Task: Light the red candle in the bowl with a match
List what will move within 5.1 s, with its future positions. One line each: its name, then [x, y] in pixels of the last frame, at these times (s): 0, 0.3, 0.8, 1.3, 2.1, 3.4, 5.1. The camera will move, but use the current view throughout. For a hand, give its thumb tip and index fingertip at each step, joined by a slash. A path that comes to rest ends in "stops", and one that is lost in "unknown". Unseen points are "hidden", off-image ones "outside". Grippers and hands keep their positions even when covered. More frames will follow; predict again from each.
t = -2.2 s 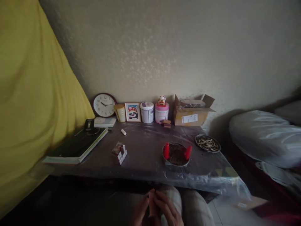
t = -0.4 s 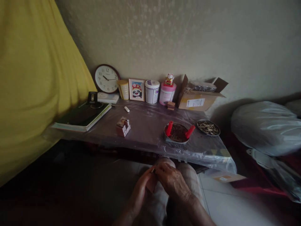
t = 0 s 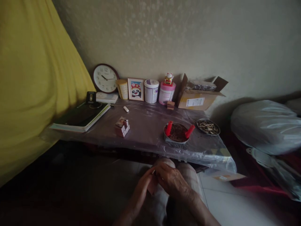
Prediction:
small brown matchbox: [151, 182] [152, 181] [150, 178] [152, 179] [148, 173] [153, 169] hidden
wooden match: hidden hidden [158, 168] hidden hidden hidden [168, 161]
right hand: [159, 173]/[156, 176] [164, 170]/[161, 173] [166, 166]/[162, 168] [158, 172]/[154, 175] [150, 185]/[155, 163] [170, 174]/[167, 165] [173, 166]/[171, 164]

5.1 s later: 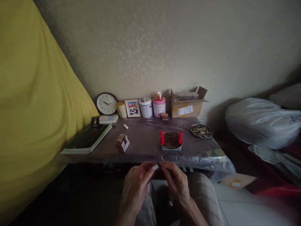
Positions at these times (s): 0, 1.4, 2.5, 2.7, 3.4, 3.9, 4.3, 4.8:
small brown matchbox: hidden [151, 145] [149, 145] [149, 146] [142, 142] stops
wooden match: [160, 165] [161, 144] [163, 145] [162, 145] [167, 141] [167, 138] [167, 134] [165, 132]
right hand: [165, 170]/[162, 167] [165, 144]/[162, 144] [163, 148]/[160, 145] [164, 146]/[161, 146] [171, 142]/[170, 145] [171, 139]/[171, 142] [170, 135]/[171, 137] [168, 133]/[169, 135]

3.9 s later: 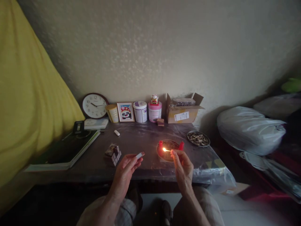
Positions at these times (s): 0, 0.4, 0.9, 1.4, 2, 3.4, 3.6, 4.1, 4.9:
wooden match: [168, 151] [168, 146] [165, 143] [164, 142] [164, 142] [164, 142] [164, 142] [164, 142] [177, 141]
right hand: [173, 152]/[172, 155] [172, 148]/[172, 149] [169, 144]/[170, 146] [168, 143]/[168, 145] [167, 144]/[167, 145] [167, 144]/[167, 145] [167, 144]/[167, 145] [168, 144]/[168, 145] [183, 143]/[184, 144]

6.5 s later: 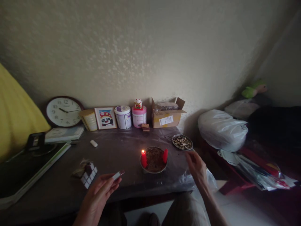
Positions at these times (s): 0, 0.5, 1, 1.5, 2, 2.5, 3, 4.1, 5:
small brown matchbox: [117, 176] [131, 196] [131, 204] [131, 205] [130, 207] [129, 208] [129, 208] [129, 207] [129, 212]
left hand: [114, 176]/[116, 175] [129, 199]/[132, 188] [128, 207]/[132, 192] [128, 209]/[132, 196] [128, 210]/[133, 198] [127, 210]/[133, 199] [127, 210]/[132, 200] [128, 209]/[132, 200] [127, 205]/[132, 198]
right hand: [186, 154]/[185, 154] [139, 207]/[141, 190] [132, 215]/[133, 201] [131, 217]/[133, 204] [130, 217]/[131, 206] [130, 217]/[131, 207] [129, 217]/[131, 207] [130, 214]/[131, 206] [131, 218]/[130, 210]

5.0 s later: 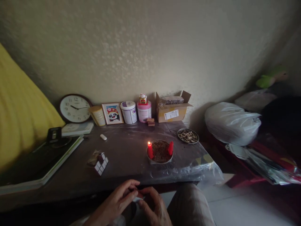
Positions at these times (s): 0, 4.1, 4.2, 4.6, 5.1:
small brown matchbox: [138, 196] [187, 188] [186, 185] [186, 192] [186, 201]
left hand: [136, 190]/[140, 185] [184, 181]/[188, 181] [182, 180]/[187, 179] [180, 185]/[183, 178] [178, 192]/[182, 181]
right hand: [140, 202]/[139, 195] [194, 200]/[185, 183] [193, 200]/[184, 182] [194, 208]/[186, 186] [192, 217]/[186, 193]

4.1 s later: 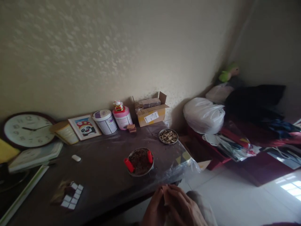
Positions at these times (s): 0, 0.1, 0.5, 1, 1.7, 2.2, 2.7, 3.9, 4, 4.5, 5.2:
small brown matchbox: [166, 195] [165, 192] [163, 202] [163, 212] [157, 222] outside outside [154, 222] [153, 222] [147, 221] [149, 216]
wooden match: hidden hidden hidden hidden hidden hidden hidden [165, 200] [164, 201] [163, 208] hidden
left hand: [163, 188]/[167, 187] [161, 189]/[166, 184] [157, 197]/[162, 186] [155, 206]/[160, 191] [154, 208]/[160, 201] [158, 212]/[166, 213] [160, 215]/[168, 216] [151, 211]/[157, 196] [150, 210]/[156, 197] [145, 206]/[150, 205] [148, 202]/[152, 205]
right hand: [173, 205]/[164, 190] [172, 205]/[163, 189] [171, 217]/[162, 197] outside/[163, 204] [168, 210]/[164, 215] [168, 209]/[169, 221] [169, 211]/[170, 221] [171, 202]/[167, 200] [170, 203]/[166, 202] [170, 208]/[165, 212] [163, 220]/outside

